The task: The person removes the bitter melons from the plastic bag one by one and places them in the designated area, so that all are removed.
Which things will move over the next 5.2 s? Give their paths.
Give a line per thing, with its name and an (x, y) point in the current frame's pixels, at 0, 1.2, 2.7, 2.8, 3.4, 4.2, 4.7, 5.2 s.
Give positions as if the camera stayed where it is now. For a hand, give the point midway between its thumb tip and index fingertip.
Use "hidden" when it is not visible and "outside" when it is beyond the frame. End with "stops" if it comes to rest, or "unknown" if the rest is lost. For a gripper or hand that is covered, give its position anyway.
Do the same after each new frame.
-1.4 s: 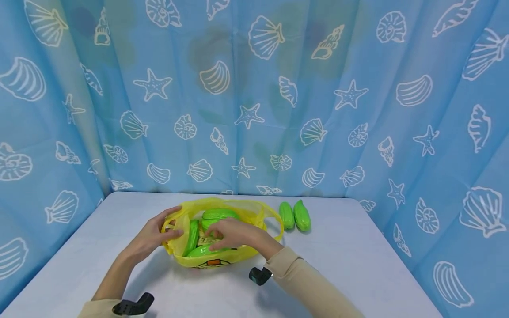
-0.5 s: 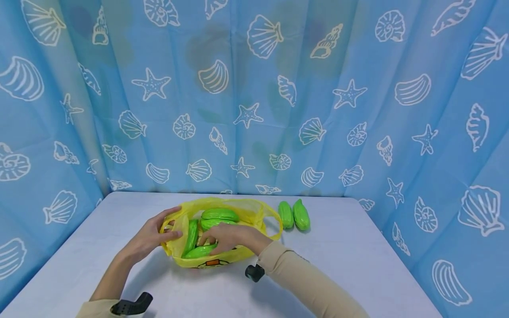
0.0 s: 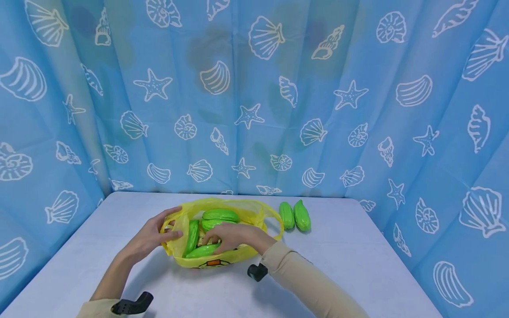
green bitter melon: (204, 251) (228, 236) (285, 227) (288, 226) (301, 220) (319, 213) (322, 213) (322, 215)
right hand: (213, 246) (231, 230) (286, 220) (289, 219) (302, 213) (322, 205) (326, 207) (326, 209)

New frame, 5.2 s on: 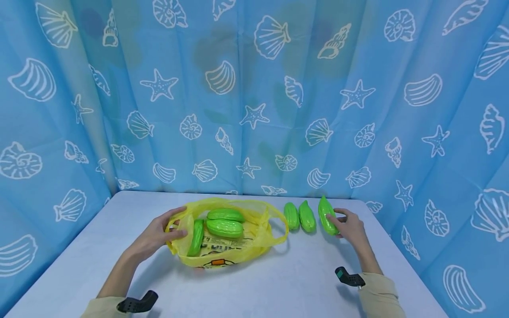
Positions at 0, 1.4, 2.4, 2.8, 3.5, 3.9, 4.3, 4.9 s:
right hand: (331, 210) (327, 214) (326, 214) (324, 210) (305, 211) (292, 217) (282, 220) (262, 219)

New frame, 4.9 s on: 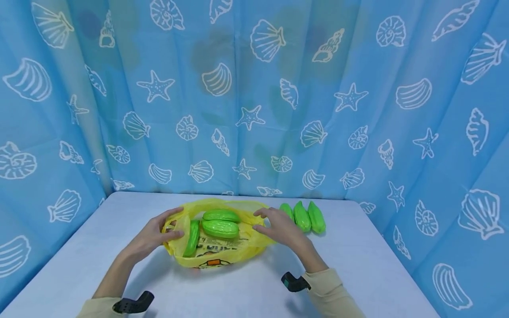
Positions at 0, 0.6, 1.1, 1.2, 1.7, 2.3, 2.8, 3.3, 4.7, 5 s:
green bitter melon: (220, 229) (220, 229) (220, 229) (220, 229) (220, 229) (220, 228) (221, 228) (220, 229) (243, 222) (250, 221)
right hand: (258, 219) (243, 220) (237, 219) (233, 219) (225, 219) (222, 223) (224, 224) (224, 225) (246, 217) (254, 216)

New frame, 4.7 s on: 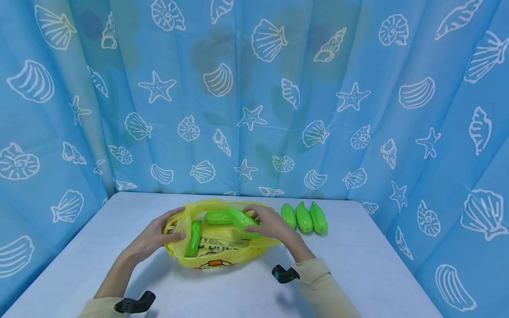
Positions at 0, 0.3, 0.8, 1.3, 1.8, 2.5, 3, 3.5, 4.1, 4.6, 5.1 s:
green bitter melon: (244, 223) (252, 222) (265, 224) (277, 226) (290, 232) (298, 234) (299, 239) (300, 245) (300, 248) (297, 250) (296, 250)
right hand: (247, 217) (255, 216) (268, 219) (281, 221) (293, 223) (298, 224) (301, 229) (301, 233) stops

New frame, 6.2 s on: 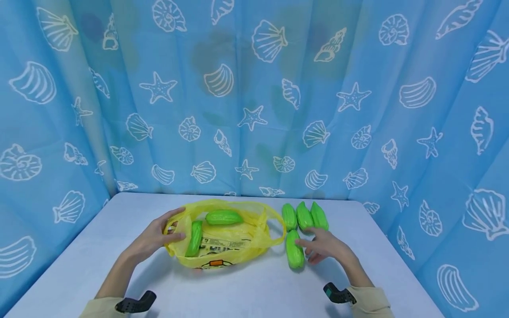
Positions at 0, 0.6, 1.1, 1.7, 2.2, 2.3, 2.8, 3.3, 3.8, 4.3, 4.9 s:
right hand: (302, 232) (294, 224) (277, 219) (255, 218) (250, 222) (250, 223) (243, 226) (239, 227) (233, 221) (231, 218) (227, 215)

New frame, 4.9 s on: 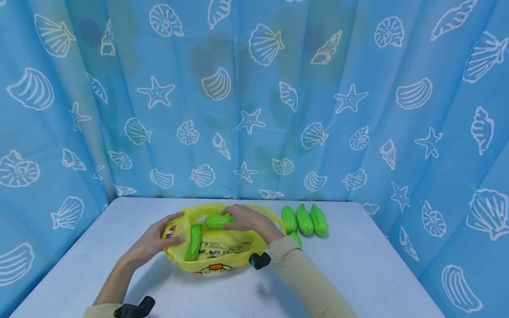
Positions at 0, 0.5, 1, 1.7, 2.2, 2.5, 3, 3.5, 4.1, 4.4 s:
green bitter melon: (221, 221) (218, 220) (219, 223) (223, 229) (221, 227) (221, 224) (224, 225) (231, 222) (248, 226) (259, 228)
right hand: (226, 218) (223, 218) (223, 222) (225, 224) (226, 222) (230, 218) (233, 219) (235, 218) (250, 219) (260, 220)

